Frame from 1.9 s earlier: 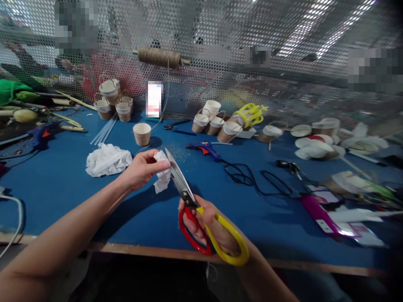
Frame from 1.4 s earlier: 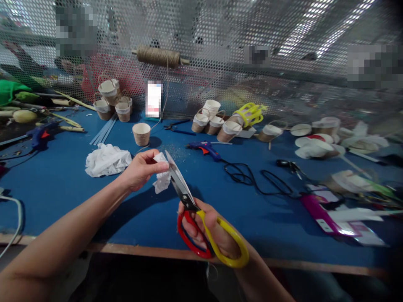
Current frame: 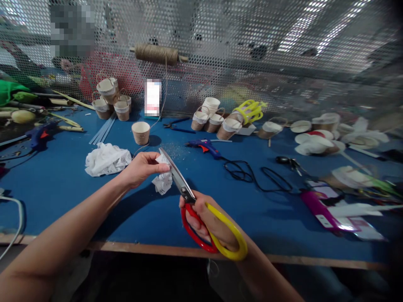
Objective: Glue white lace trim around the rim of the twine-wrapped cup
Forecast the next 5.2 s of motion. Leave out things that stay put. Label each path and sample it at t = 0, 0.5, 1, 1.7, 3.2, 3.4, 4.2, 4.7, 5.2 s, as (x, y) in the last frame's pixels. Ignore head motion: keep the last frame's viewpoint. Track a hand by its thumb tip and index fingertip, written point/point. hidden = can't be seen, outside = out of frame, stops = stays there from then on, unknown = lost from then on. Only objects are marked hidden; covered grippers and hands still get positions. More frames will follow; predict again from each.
red and yellow handled scissors: (190, 200) (213, 186) (212, 186) (216, 187) stops
small crumpled white lace piece: (163, 175) (162, 170) (158, 151) (152, 162) (155, 166) (156, 159) (149, 156) stops
scalloped white lace strip: hidden hidden hidden hidden (177, 189) (181, 191) (163, 187) (173, 187) (169, 183)
left hand: (171, 169)/(165, 168) (165, 153)/(159, 160) (162, 133)/(155, 135) (126, 155)/(126, 152) (153, 158)/(155, 156) (153, 154)/(154, 156) (144, 179)/(144, 176) (136, 191)/(139, 194) (139, 179)/(138, 183)
right hand: (197, 197)/(181, 205) (213, 194)/(213, 184) (207, 189)/(210, 182) (177, 186)/(179, 180) (183, 189)/(195, 200) (180, 184)/(188, 195) (181, 183)/(180, 178) (204, 196)/(201, 197) (200, 181)/(199, 185)

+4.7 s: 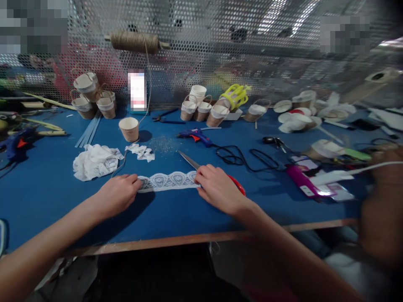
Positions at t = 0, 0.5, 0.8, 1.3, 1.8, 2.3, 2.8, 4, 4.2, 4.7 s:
scalloped white lace strip: (169, 180) (164, 177) (163, 176) (161, 176) (162, 175) (161, 175) (161, 175) (164, 175) (164, 175) (160, 175)
left hand: (132, 190)/(135, 192) (133, 178)/(133, 181) (133, 176)/(133, 179) (139, 180)/(143, 176) (160, 212)/(158, 179) (158, 212)/(157, 179) (160, 216)/(162, 180) (157, 205)/(160, 174) (158, 205)/(160, 173) (139, 180)/(142, 175)
right hand: (200, 185)/(197, 186) (195, 171)/(194, 175) (192, 168)/(192, 172) (180, 178)/(176, 170) (163, 201)/(167, 175) (162, 201)/(166, 174) (170, 200)/(176, 175) (172, 198)/(179, 171) (173, 198)/(179, 169) (182, 181)/(178, 170)

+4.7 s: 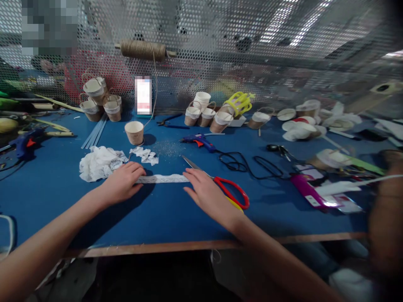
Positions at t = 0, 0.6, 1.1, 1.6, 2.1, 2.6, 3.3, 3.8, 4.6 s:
small crumpled white lace piece: (145, 155) (145, 155) (145, 155) (145, 155) (145, 155) (148, 158) (135, 162) (100, 164) (101, 159)
bundle of white lace: (101, 162) (101, 162) (101, 162) (108, 163) (105, 126) (108, 135) stops
left hand: (143, 183)/(145, 179) (134, 176)/(136, 177) (140, 156)/(142, 151) (117, 165)/(114, 147) (104, 130)/(105, 122) (145, 155)/(148, 156) (137, 160)/(140, 160) (103, 158)/(104, 163) (146, 168)/(147, 164)
right hand: (185, 186)/(181, 175) (195, 180)/(190, 184) (190, 197)/(189, 201) (189, 177)/(190, 177) (187, 173)/(188, 176) (187, 175)/(187, 177) (185, 191)/(186, 189) (186, 192)/(189, 193) (190, 190)/(191, 193)

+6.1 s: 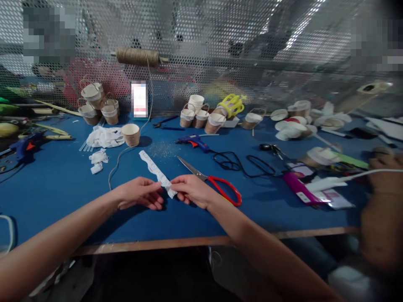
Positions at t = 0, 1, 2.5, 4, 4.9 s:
red and yellow handled scissors: (206, 178) (206, 180) (188, 199) (180, 195) (180, 195)
scalloped white lace strip: (158, 174) (153, 170) (150, 159) (154, 163) (154, 165)
left hand: (162, 182)/(164, 194) (158, 174)/(159, 174) (152, 158)/(153, 153) (161, 166)/(158, 164) (166, 169)/(161, 163)
right hand: (171, 187)/(170, 187) (211, 191)/(206, 174) (205, 187)/(185, 211) (190, 187)/(176, 205) (187, 185)/(176, 206)

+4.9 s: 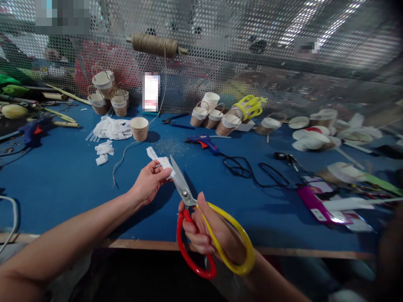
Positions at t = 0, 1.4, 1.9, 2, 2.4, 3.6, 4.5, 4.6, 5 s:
right hand: (195, 189)/(181, 209) (198, 191)/(179, 214) (200, 190)/(180, 213) (200, 190)/(180, 213) (197, 192)/(180, 216) (205, 195)/(184, 216) (200, 192)/(183, 218) (198, 193)/(183, 219) (205, 189)/(180, 213)

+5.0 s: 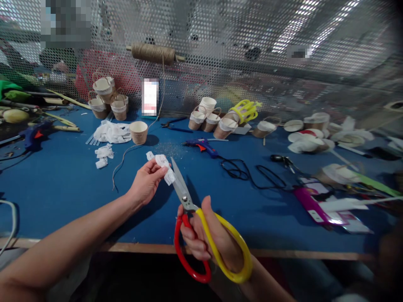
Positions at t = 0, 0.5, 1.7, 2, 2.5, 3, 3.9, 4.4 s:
left hand: (169, 168)/(165, 158) (169, 168)/(166, 159) (168, 166)/(166, 157) (168, 165)/(166, 159) (169, 166)/(167, 159) (171, 169)/(168, 160) (173, 174)/(171, 164) (169, 164)/(170, 166)

